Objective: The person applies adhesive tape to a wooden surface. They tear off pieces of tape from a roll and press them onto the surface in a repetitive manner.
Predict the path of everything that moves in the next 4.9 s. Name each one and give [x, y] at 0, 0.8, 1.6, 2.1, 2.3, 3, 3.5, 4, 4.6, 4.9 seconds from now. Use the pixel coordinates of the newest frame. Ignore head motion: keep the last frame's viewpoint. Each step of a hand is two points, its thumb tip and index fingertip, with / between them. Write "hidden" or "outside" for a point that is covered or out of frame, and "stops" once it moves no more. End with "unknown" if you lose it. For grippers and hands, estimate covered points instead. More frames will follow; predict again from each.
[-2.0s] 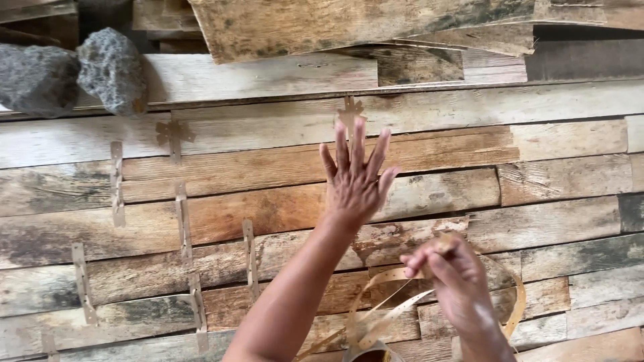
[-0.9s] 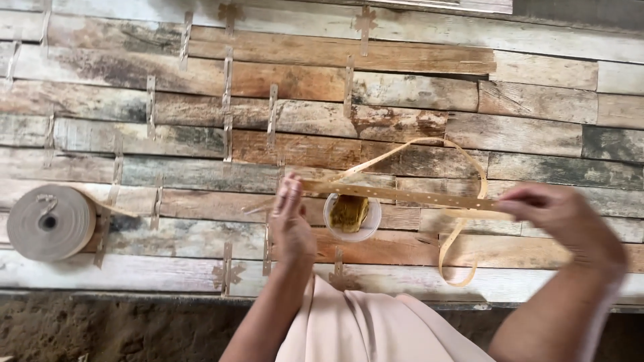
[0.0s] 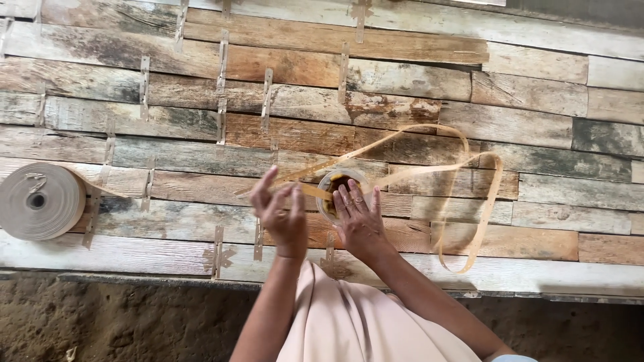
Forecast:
long perforated brown paper tape strip: [453, 167] [450, 163] [545, 220] [559, 222] [584, 227] [547, 222] [542, 219] [560, 223] [508, 213] [488, 195]
clear plastic cup with yellow sponge: [342, 193] [342, 193] [342, 193] [396, 186] [484, 181] [497, 182] stops
left hand: [296, 187]/[300, 188] [319, 203]/[312, 173] [395, 258]/[400, 253] [411, 312]/[414, 304] [422, 313]/[423, 307] [387, 223]/[386, 213] [388, 223]/[388, 212] [415, 198]/[416, 193] [358, 118]/[357, 115] [356, 119]/[356, 116]
right hand: [338, 227]/[335, 195] [366, 155]/[368, 154] [475, 186]/[472, 183] [418, 201]/[419, 188] [495, 206]/[498, 196] [394, 194]/[396, 170] [395, 194]/[396, 170] [426, 205]/[399, 211] [357, 184]/[355, 187] [348, 178]/[347, 184]

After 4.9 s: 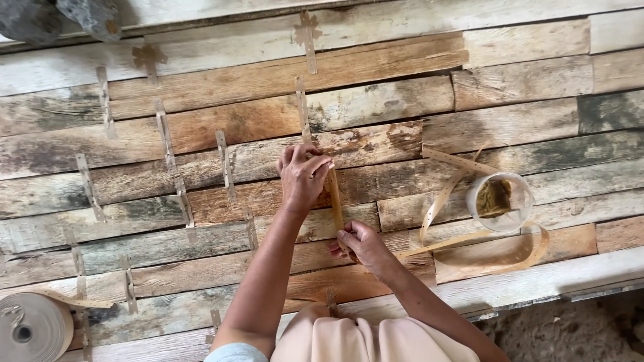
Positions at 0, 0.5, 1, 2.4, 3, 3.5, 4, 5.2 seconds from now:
long perforated brown paper tape strip: [493, 236] [492, 235] [486, 235] [486, 235] [489, 235] [485, 256] [486, 244] [453, 234]
left hand: [330, 166]/[329, 162] [329, 162]/[319, 150] [333, 178]/[337, 161] [341, 208]/[341, 181] [340, 223]/[340, 183] [341, 224]/[335, 186] [340, 223]/[335, 190] [382, 171]/[373, 141]
right hand: [336, 233]/[337, 236] [335, 230]/[337, 235] [335, 229]/[337, 236] [332, 228]/[333, 236] [332, 235]/[333, 239] [332, 177]/[361, 161] [321, 157]/[359, 134] [490, 230]/[500, 215]

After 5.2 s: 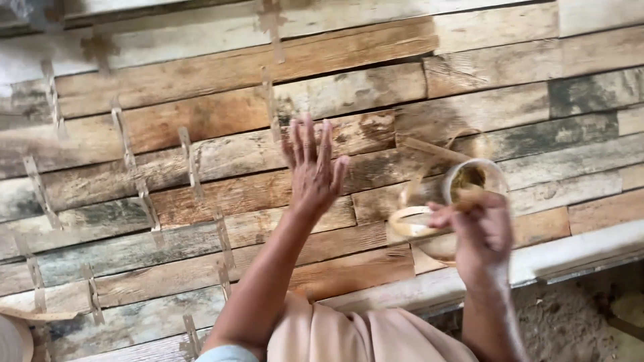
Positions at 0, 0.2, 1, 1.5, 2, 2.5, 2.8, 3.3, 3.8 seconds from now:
long perforated brown paper tape strip: [418, 216] [509, 252] [636, 247] [638, 220] [611, 202] outside [534, 255] [496, 218] [501, 213]
left hand: [350, 156]/[338, 125] [416, 211]/[412, 190] [421, 209]/[421, 199] [466, 185]/[458, 177] [467, 170]/[471, 174] [609, 348]/[629, 330] [387, 221]/[382, 205] [347, 185]/[345, 182] [351, 184]/[346, 175]
right hand: [454, 210]/[463, 194] [414, 217]/[426, 183] outside [466, 221]/[487, 188] [444, 210]/[463, 180] [525, 331]/[524, 310] [404, 278]/[393, 276] [356, 237]/[352, 240] [353, 233]/[351, 238]

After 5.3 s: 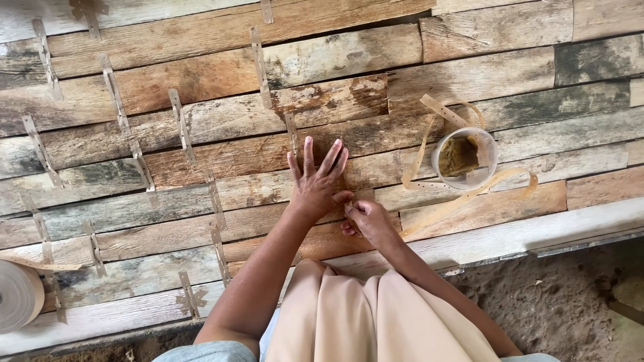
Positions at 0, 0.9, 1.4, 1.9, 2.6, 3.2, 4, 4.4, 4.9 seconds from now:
long perforated brown paper tape strip: [488, 185] [494, 182] [495, 176] [507, 171] [500, 184] [509, 201] [535, 248] [453, 231] [455, 231]
left hand: [353, 199]/[347, 151] [354, 210]/[340, 150] [357, 208]/[339, 144] [381, 143]/[384, 113] [350, 202]/[359, 195] [412, 194]/[410, 191] [468, 208]/[462, 200] [375, 189]/[373, 186] [377, 186]/[369, 174]
right hand: [344, 208]/[342, 217] [371, 161]/[373, 166] [365, 177]/[370, 176] [424, 185]/[424, 181] [435, 205]/[439, 199] [413, 205]/[408, 199] [493, 263]/[487, 262] [384, 244]/[384, 247] [377, 240]/[376, 243]

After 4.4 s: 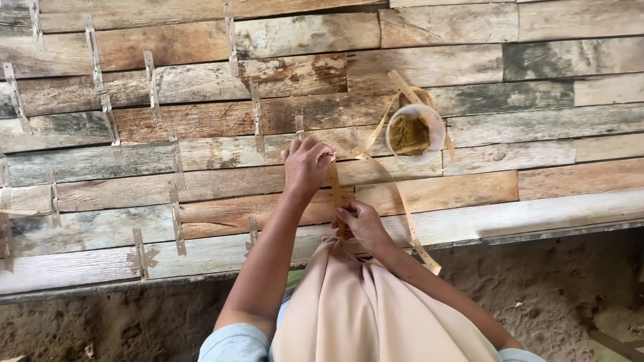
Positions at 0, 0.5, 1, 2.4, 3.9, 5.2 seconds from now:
long perforated brown paper tape strip: [401, 201] [402, 201] [402, 200] [403, 191] [440, 152] [371, 146]
left hand: [331, 158]/[329, 155] [333, 156]/[326, 142] [336, 164]/[338, 148] [340, 198]/[339, 153] [446, 181]/[449, 159] [429, 192]/[449, 217]
right hand: [335, 210]/[335, 214] [328, 207]/[328, 211] [328, 206]/[330, 213] [328, 203]/[329, 213] [486, 125]/[481, 107] [413, 169]/[398, 132]

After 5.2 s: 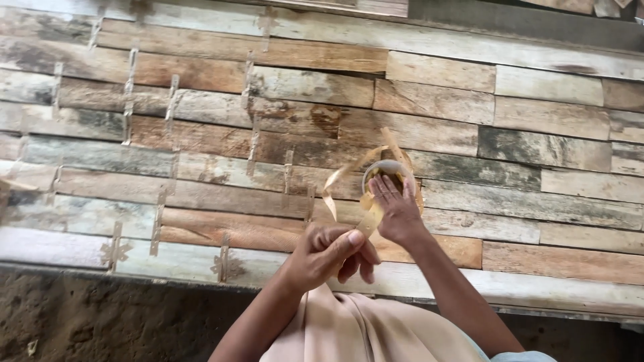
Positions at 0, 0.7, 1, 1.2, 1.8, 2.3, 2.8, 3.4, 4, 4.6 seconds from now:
long perforated brown paper tape strip: [337, 186] [266, 251] [180, 223] [165, 208] [152, 214] [160, 202] stops
left hand: [360, 228]/[375, 253] [258, 252]/[270, 254] [142, 209]/[161, 181] [165, 245]/[180, 209] [323, 234]/[323, 227] [325, 219]/[322, 216] [327, 219]/[321, 212] [328, 237]/[333, 220] [328, 252]/[332, 220] [330, 259]/[333, 221]
right hand: [381, 217]/[372, 181] [451, 259]/[462, 223] [403, 281]/[423, 249] [353, 280]/[365, 255] [311, 298]/[307, 295] [316, 288]/[313, 289] [315, 286]/[312, 288] [320, 283]/[314, 288] stops

